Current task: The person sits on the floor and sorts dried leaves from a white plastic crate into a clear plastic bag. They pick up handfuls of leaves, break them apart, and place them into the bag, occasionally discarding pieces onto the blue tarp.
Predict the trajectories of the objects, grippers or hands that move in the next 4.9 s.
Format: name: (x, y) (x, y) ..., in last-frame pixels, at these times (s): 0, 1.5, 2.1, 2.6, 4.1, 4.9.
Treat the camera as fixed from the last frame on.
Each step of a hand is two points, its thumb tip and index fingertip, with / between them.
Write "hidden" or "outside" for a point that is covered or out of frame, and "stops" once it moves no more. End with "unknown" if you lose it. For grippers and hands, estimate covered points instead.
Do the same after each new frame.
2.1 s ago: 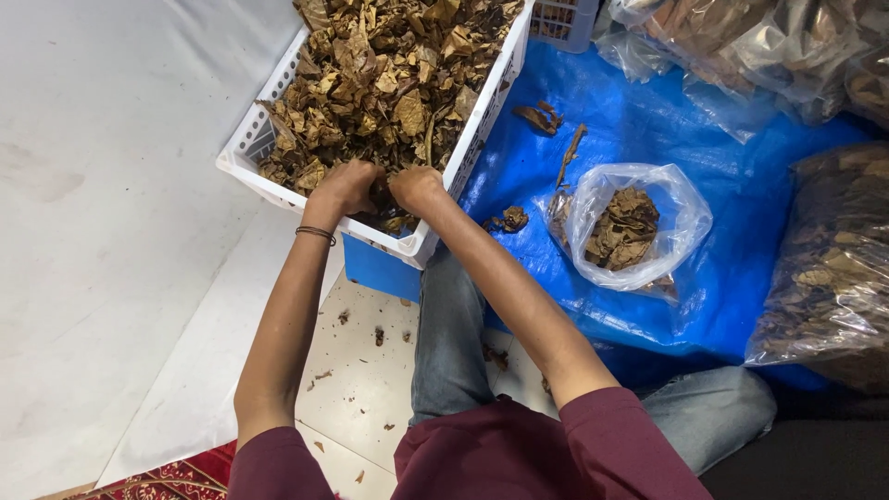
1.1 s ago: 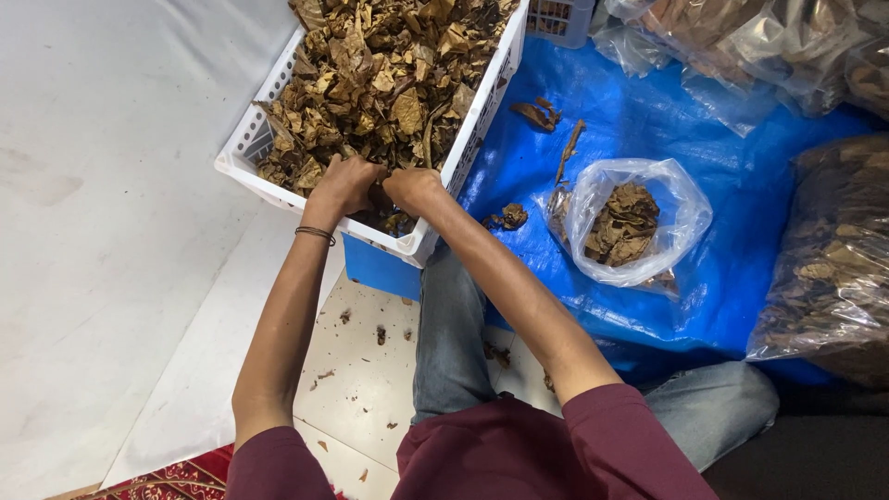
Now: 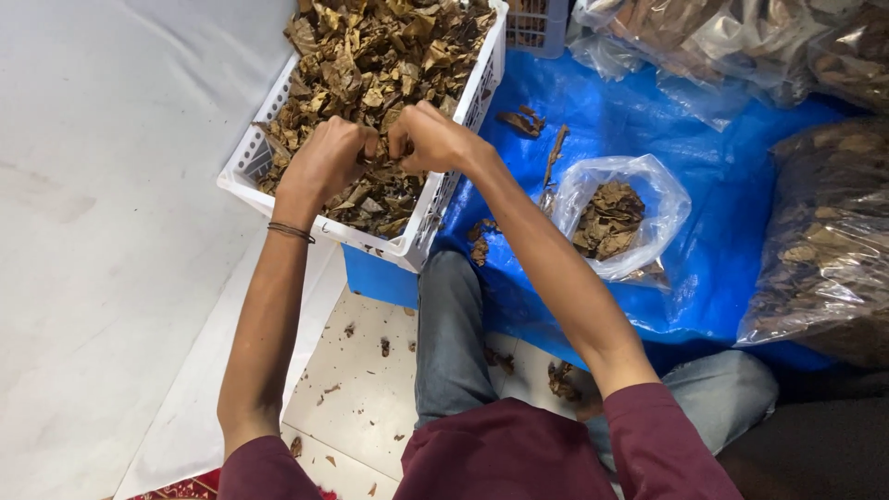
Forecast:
handful of dried leaves: (381, 150) (689, 204) (689, 213) (671, 223) hidden hidden
left hand: (355, 166)/(363, 158) (659, 210)/(668, 200) (679, 204)/(667, 202) (646, 226)/(650, 215) (560, 191)/(564, 178) (355, 240)/(363, 215)
right hand: (410, 164)/(396, 154) (715, 197)/(710, 187) (712, 206)/(712, 209) (705, 216)/(702, 221) (608, 192)/(602, 183) (405, 226)/(398, 220)

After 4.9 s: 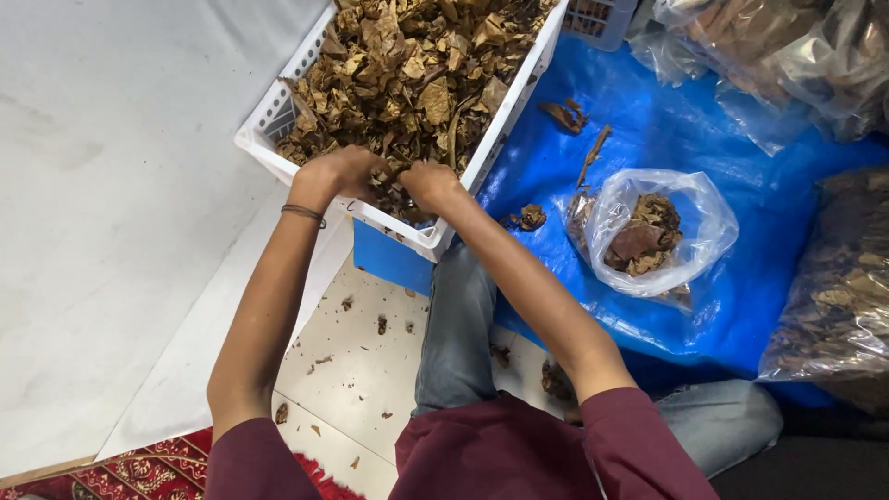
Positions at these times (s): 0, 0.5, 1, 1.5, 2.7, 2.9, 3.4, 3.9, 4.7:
handful of dried leaves: hidden hidden hidden hidden (427, 119) (481, 102) (698, 139) (739, 209) (713, 217)
handful of dried leaves with a yellow leaf: hidden hidden hidden hidden (505, 109) (599, 109) (786, 158) (807, 221) (783, 218)
left hand: (374, 206)/(384, 181) (389, 221)/(387, 191) (386, 218)/(391, 189) (383, 203)/(388, 186) (408, 135)/(414, 126) (455, 101)/(463, 103) (745, 109)/(742, 95) (768, 182)/(781, 178) (723, 209)/(721, 190)
right hand: (424, 198)/(417, 191) (427, 195)/(422, 199) (432, 207)/(420, 203) (430, 189)/(421, 185) (532, 120)/(526, 112) (624, 118)/(618, 99) (808, 185)/(813, 159) (810, 242)/(815, 219) (767, 244)/(780, 207)

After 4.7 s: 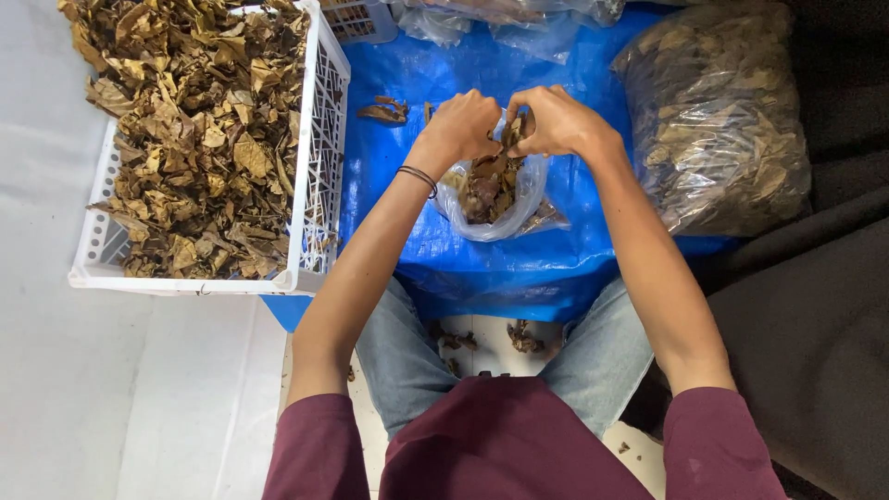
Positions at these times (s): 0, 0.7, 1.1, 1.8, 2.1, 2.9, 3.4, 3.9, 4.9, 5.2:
left hand: (489, 146)/(477, 130) (467, 188)/(477, 167) (452, 211)/(456, 199) (511, 217)/(513, 179) (521, 196)/(522, 160) (511, 192)/(518, 168) (423, 147)/(429, 126) (224, 177)/(223, 157) (122, 281)/(59, 226) (141, 272)/(97, 236)
right hand: (518, 161)/(512, 125) (504, 162)/(505, 119) (504, 159)/(504, 137) (541, 162)/(538, 142) (542, 161)/(537, 143) (548, 157)/(543, 134) (500, 137)/(502, 103) (306, 157)/(288, 131) (160, 239)/(85, 227) (154, 234)/(121, 230)

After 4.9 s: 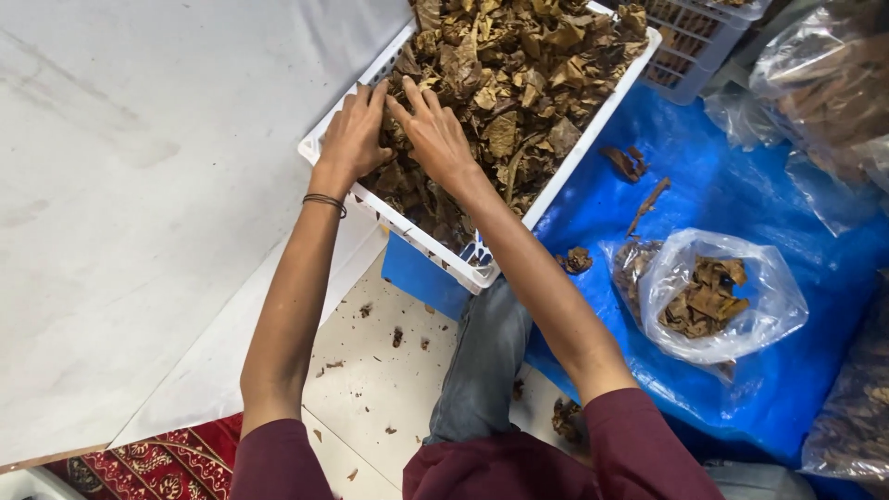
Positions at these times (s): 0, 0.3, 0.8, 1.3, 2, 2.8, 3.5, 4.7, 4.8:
large handful of dried leaves: hidden (391, 113) (399, 134) (420, 135) (483, 110) (787, 177) (813, 296) (778, 300) (776, 301)
left hand: (380, 153)/(382, 82) (386, 153)/(381, 103) (384, 149)/(383, 99) (392, 148)/(401, 120) (451, 133)/(461, 92) (703, 178)/(762, 146) (771, 282)/(805, 269) (750, 289)/(786, 272) (752, 296)/(796, 276)
right hand: (427, 140)/(391, 94) (413, 129)/(397, 111) (424, 140)/(409, 123) (450, 143)/(436, 120) (514, 129)/(499, 93) (803, 210)/(819, 171) (837, 325)/(833, 288) (790, 308)/(802, 293) (788, 307)/(800, 290)

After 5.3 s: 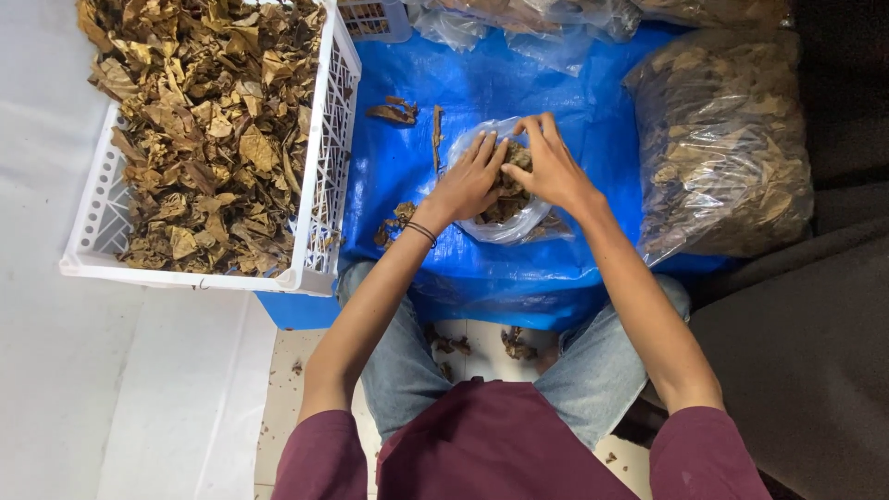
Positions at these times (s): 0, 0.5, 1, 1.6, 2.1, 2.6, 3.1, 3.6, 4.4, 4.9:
small clear plastic bag of leaves: (503, 186) (503, 186) (503, 186) (514, 178) (514, 175) (515, 177) (518, 181) (529, 181) (530, 188) (522, 183)
left hand: (499, 191)/(505, 141) (480, 186)/(495, 132) (513, 186)/(523, 138) (531, 207)/(540, 159) (544, 201)/(545, 161) (541, 179)/(525, 161) (558, 159)/(546, 171) (503, 168)/(483, 134) (468, 180)/(467, 143) (470, 174)/(447, 141)
right hand: (510, 166)/(518, 134) (516, 186)/(510, 165) (531, 177)/(530, 168) (552, 161)/(552, 135) (559, 152)/(558, 127) (556, 152)/(558, 127) (555, 157)/(558, 128) (574, 156)/(579, 127) (523, 233)/(497, 192) (507, 192)/(501, 176)

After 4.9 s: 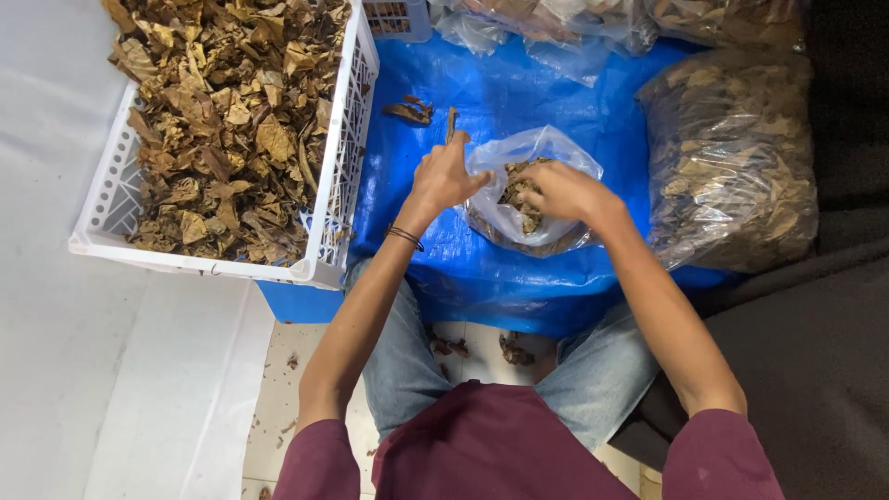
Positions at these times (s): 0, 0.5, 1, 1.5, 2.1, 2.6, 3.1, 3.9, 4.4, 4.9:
handful of dried leaves: hidden hidden hidden hidden (183, 202) (168, 186) (325, 138) (512, 144) (530, 149) (544, 169)
handful of dried leaves: hidden hidden hidden hidden (241, 217) (246, 179) (392, 114) (553, 158) (553, 173) hidden
left hand: (487, 175)/(466, 142) (344, 144)/(327, 123) (208, 245)/(198, 215) (219, 256)/(220, 222) (197, 225)/(203, 214) (175, 204)/(180, 177) (305, 142)/(307, 121) (505, 145)/(519, 132) (521, 150)/(532, 135) (530, 157)/(542, 146)
right hand: (522, 196)/(516, 180) (390, 148)/(382, 136) (256, 242)/(223, 229) (258, 237)/(258, 237) (271, 230)/(262, 232) (260, 191)/(247, 188) (401, 140)/(388, 125) (563, 179)/(547, 169) (567, 160)/(552, 147) (583, 153)/(572, 144)

